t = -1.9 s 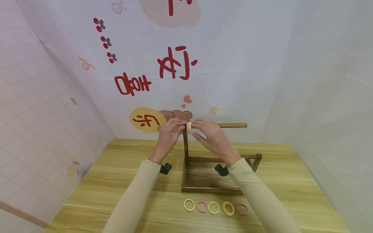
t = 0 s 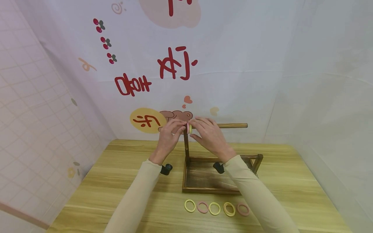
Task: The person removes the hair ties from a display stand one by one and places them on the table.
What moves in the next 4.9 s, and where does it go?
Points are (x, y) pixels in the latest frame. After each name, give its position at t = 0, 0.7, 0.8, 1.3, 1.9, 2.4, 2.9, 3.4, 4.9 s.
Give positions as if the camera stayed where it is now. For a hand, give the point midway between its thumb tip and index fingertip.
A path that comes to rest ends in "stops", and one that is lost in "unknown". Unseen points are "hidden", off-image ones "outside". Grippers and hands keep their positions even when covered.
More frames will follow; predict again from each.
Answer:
yellow hair tie: (191, 129) (191, 129) (191, 129) (192, 129) (194, 128) (198, 128) (202, 128) (205, 127) (214, 127)
right hand: (190, 129) (191, 129) (191, 129) (191, 129) (194, 128) (198, 128) (202, 128) (205, 127) (214, 127)

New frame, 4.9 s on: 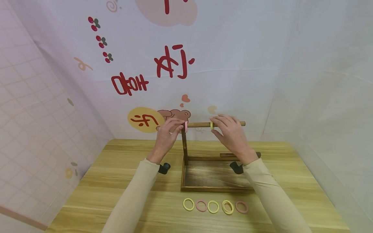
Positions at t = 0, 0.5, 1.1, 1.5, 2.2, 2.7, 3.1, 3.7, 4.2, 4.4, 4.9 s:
yellow hair tie: (212, 126) (214, 125) (217, 125) (219, 125) (222, 125) (225, 125) (227, 124) (230, 124) (232, 124) (233, 124) (235, 124)
right hand: (212, 126) (214, 125) (218, 125) (219, 125) (222, 125) (225, 125) (227, 125) (230, 124) (233, 124) unknown

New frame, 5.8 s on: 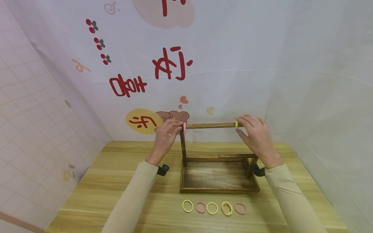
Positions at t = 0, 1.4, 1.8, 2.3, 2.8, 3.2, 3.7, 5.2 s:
yellow hair tie: (237, 125) (245, 127) (247, 130) (250, 136) (252, 144) (254, 150) (254, 163) (253, 197)
right hand: (238, 125) (246, 128) (248, 131) (250, 137) (252, 144) (254, 150) (254, 163) (252, 198)

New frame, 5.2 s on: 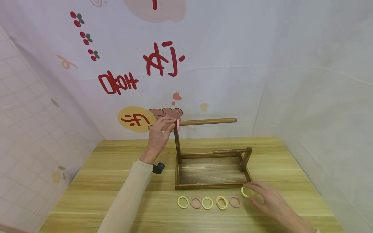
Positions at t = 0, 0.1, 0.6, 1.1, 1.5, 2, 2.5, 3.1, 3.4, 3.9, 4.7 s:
yellow hair tie: (247, 192) (247, 193) (246, 197) (246, 199) stops
right hand: (246, 193) (247, 194) (247, 198) (246, 200) (247, 201) (242, 191) (225, 179) (212, 158) (203, 148) (191, 137) (182, 128)

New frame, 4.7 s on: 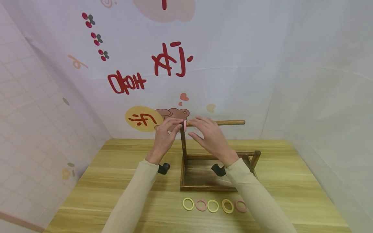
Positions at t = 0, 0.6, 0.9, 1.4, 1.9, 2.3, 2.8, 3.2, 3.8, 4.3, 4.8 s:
pink hair tie: (185, 126) (185, 126) (185, 126) (186, 126) (188, 124) (191, 125) (195, 125) (198, 124) (202, 124) (206, 124) (210, 125)
right hand: (189, 129) (185, 127) (184, 127) (185, 126) (188, 125) (191, 125) (194, 125) (197, 124) (201, 124) (205, 125) (209, 125)

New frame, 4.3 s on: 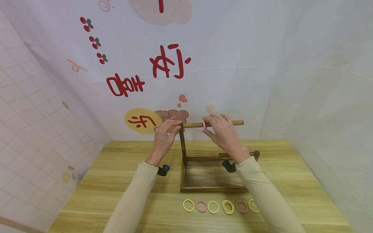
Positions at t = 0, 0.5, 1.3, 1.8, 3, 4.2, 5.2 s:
pink hair tie: (205, 125) (208, 125) (214, 125) (218, 124) (224, 124) (232, 122) (239, 122)
right hand: (204, 126) (208, 126) (214, 126) (217, 125) (224, 125) (232, 123) (239, 124)

